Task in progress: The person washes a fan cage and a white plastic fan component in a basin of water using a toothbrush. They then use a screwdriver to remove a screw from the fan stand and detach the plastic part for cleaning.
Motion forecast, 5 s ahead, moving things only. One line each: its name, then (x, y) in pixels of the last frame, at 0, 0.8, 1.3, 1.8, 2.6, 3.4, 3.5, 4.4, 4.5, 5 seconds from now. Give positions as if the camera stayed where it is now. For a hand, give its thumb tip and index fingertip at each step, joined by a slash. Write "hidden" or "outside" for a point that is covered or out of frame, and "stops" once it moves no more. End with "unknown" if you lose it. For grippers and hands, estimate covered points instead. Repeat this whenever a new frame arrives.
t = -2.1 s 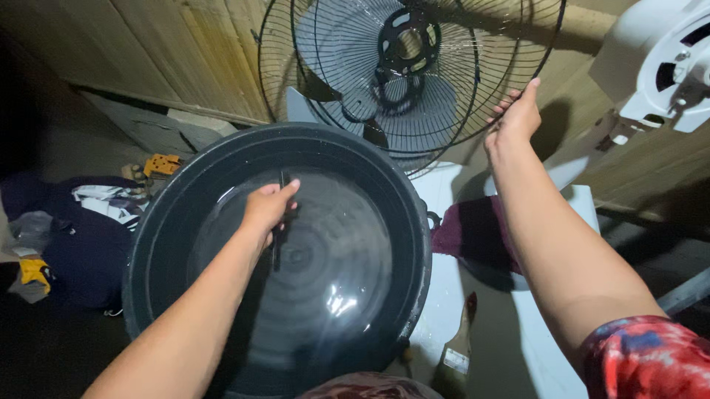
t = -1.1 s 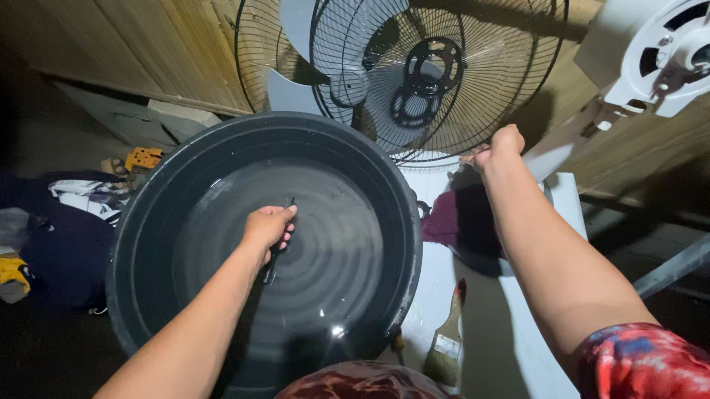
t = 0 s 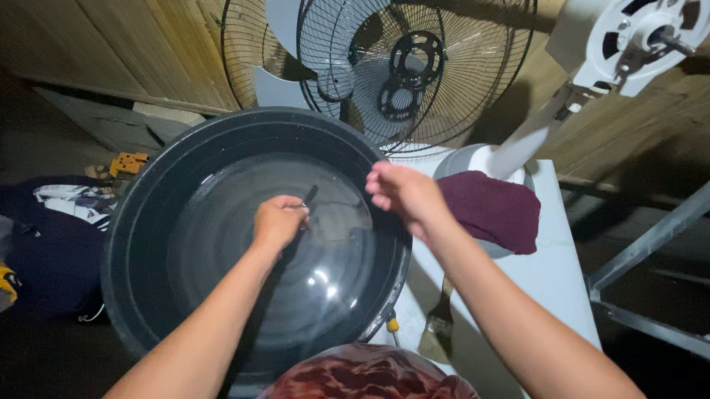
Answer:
black toothbrush: (302, 206) (335, 234) (365, 260) stops
yellow and black screwdriver: (393, 326) (393, 326) (393, 326) (401, 339) (473, 235) (476, 256) (479, 254) (501, 246) (512, 234) (648, 120)
maroon cloth: (490, 211) (490, 211) (490, 211) (490, 211) (490, 211) (515, 220) (512, 218) (523, 214) (538, 220) (660, 260)
left hand: (306, 210)/(304, 204) (373, 258)/(373, 253) (424, 331)/(423, 327) (433, 331)/(428, 326) (486, 279)/(467, 261) (503, 280)/(473, 285) (505, 278)/(474, 285) (532, 268)/(519, 286) (547, 259)/(533, 277) (708, 132)/(689, 166)
right hand: (385, 169)/(377, 170) (452, 287)/(451, 282) (415, 341)/(415, 341) (411, 332)/(415, 336) (635, 266)/(637, 284) (517, 258)/(537, 246) (517, 252)/(529, 244) (523, 229)/(533, 203) (536, 214)/(538, 197) (641, 74)/(619, 76)

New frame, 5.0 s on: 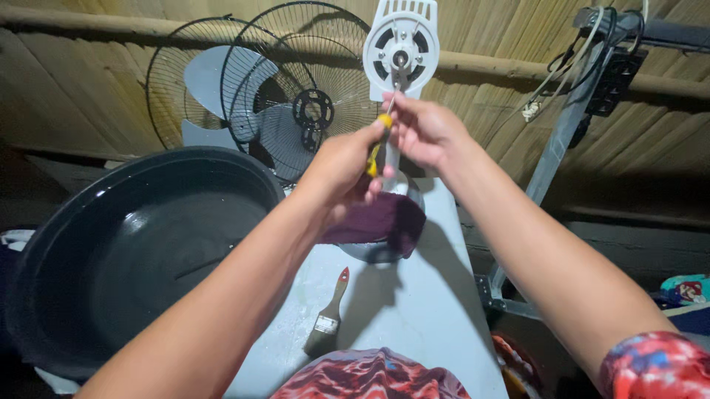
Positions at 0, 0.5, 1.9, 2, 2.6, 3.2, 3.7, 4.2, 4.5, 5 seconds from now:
yellow and black screwdriver: (384, 123) (380, 97) hidden hidden hidden hidden hidden (381, 81) (381, 84) (375, 88)
white fan stand with motor head: (399, 94) (399, 94) (399, 94) (399, 94) (391, 109) (396, 114) (399, 117) (394, 118) stops
left hand: (380, 124)/(389, 150) (388, 116)/(369, 98) (398, 104)/(401, 77) (392, 93)/(402, 62) (384, 106)/(387, 77) (392, 101)/(392, 78) (390, 99)/(388, 82) (386, 94)/(356, 78) (393, 100)/(372, 85) (386, 99)/(364, 66)
right hand: (399, 92)/(386, 96) (388, 84)/(375, 82) (404, 85)/(400, 99) (411, 86)/(417, 103) (402, 84)/(398, 83) (389, 93)/(386, 96) (388, 91)/(384, 97) (386, 92)/(383, 95) (384, 94)/(381, 99) (379, 94)/(377, 93)

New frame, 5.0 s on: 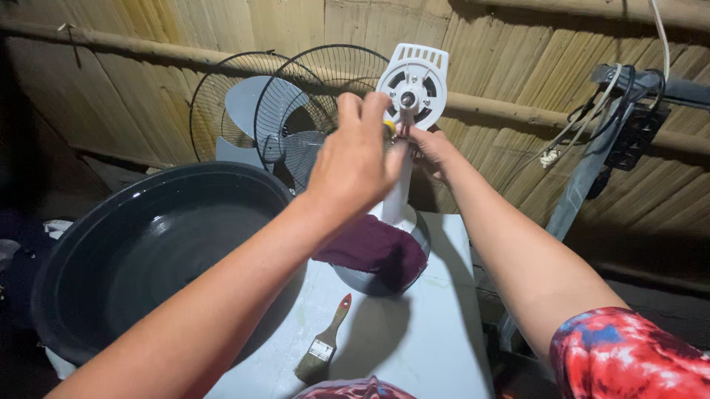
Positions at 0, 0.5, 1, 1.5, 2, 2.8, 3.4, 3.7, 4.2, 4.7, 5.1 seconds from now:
yellow and black screwdriver: (389, 127) (387, 121) (390, 124) (400, 125) (395, 120) (393, 114) (389, 125) (386, 124) (379, 123) (372, 99) (370, 100)
left hand: (399, 138)/(382, 107) (399, 130)/(380, 100) (399, 142)/(381, 99) (403, 146)/(402, 113) (399, 137)/(386, 112) (402, 122)/(386, 103) (396, 137)/(377, 96) (395, 129)/(378, 103) (373, 116)/(362, 120) (366, 96)/(356, 95) (367, 98)/(357, 94)
right hand: (401, 130)/(400, 128) (402, 127)/(399, 128) (405, 129)/(400, 130) (406, 128)/(401, 127) (413, 132)/(413, 122) (479, 102)/(523, 74) (409, 127)/(459, 113) (404, 127)/(408, 117) (415, 123)/(416, 117) stops

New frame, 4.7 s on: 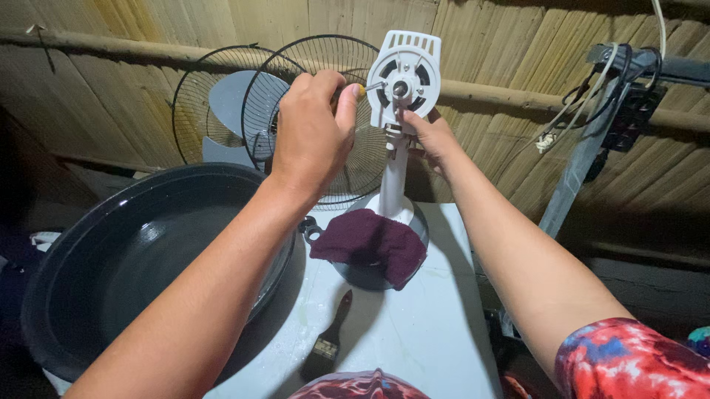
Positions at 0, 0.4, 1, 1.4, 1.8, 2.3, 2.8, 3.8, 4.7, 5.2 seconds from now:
white fan stand with motor head: (396, 143) (395, 143) (395, 145) (396, 145) (395, 145) (395, 143) (395, 142) (401, 108) stops
left hand: (354, 87)/(344, 87) (355, 90)/(344, 87) (352, 89)/(343, 86) (362, 108)/(361, 94) (356, 110)/(357, 91) (368, 97)/(350, 64) (361, 87)/(331, 63) (360, 102)/(336, 77) (362, 97)/(350, 65) (361, 103)/(341, 70)
right hand: (404, 113)/(405, 108) (401, 112)/(405, 106) (402, 113)/(402, 108) (402, 113)/(403, 108) (401, 114)/(401, 110) (400, 111)/(400, 105) (400, 112)/(406, 125) (369, 84)/(336, 96) (374, 76)/(339, 87) (371, 67)/(335, 86)

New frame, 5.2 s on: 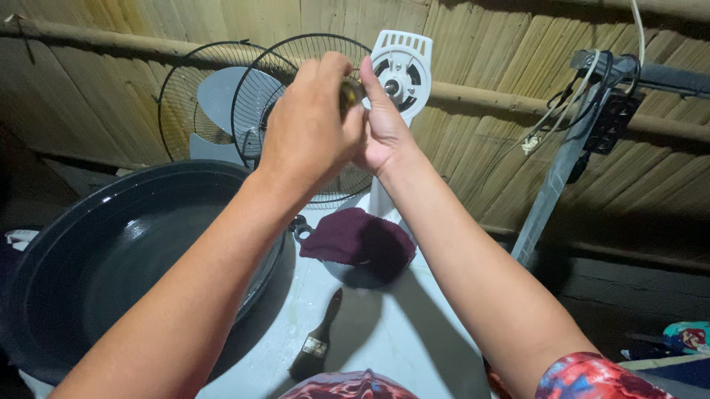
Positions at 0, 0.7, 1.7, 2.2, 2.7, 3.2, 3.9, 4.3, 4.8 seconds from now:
yellow and black screwdriver: (352, 92) (351, 91) (361, 111) (393, 96) (392, 96) (410, 92) (420, 102) (424, 102) (427, 102)
white fan stand with motor head: (406, 113) (406, 113) (406, 113) (406, 113) (406, 113) (406, 113) (399, 173) (396, 196) (392, 198)
left hand: (361, 104)/(341, 70) (358, 105)/(334, 82) (365, 124)/(352, 98) (393, 115)/(391, 83) (394, 117)/(390, 81) (389, 124)/(398, 93) (407, 124)/(406, 89) (432, 120)/(416, 99) (443, 108)/(427, 76)
right hand: (369, 66)/(332, 84) (375, 65)/(339, 81) (382, 96)/(363, 99) (407, 86)/(386, 85) (406, 87)/(388, 85) (419, 100)/(413, 116) (404, 110)/(400, 117) (400, 112)/(396, 117) (412, 107)/(397, 110)

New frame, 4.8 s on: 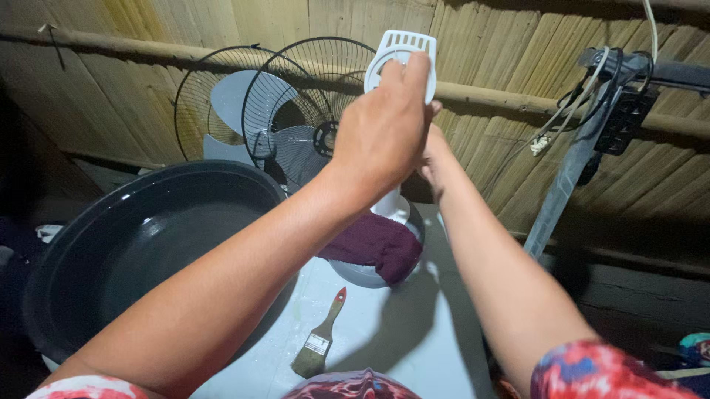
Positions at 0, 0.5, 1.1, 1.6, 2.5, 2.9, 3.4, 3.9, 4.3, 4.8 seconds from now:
yellow and black screwdriver: (416, 103) (420, 103) hidden hidden hidden (419, 103) (425, 109) (405, 116) (391, 117) (348, 107)
white fan stand with motor head: (388, 199) (392, 195) (392, 195) (392, 195) (392, 195) (392, 195) (392, 195) (391, 189) (387, 190) (383, 155)
left hand: (431, 109)/(413, 78) (442, 107)/(404, 79) (412, 119)/(415, 99) (410, 126)/(417, 101) (428, 109)/(409, 92) (440, 117)/(408, 90) (439, 124)/(409, 101) (434, 120)/(392, 110) (420, 118)/(377, 122) (378, 99)/(340, 116)
right hand: (413, 110)/(399, 113) (430, 104)/(391, 97) (419, 92)/(391, 89) (419, 95)/(389, 93) (436, 86)/(400, 85) (433, 71)/(394, 80) (438, 75)/(401, 86) (417, 118)/(414, 114) (394, 121)/(390, 115) (386, 119)/(388, 121)

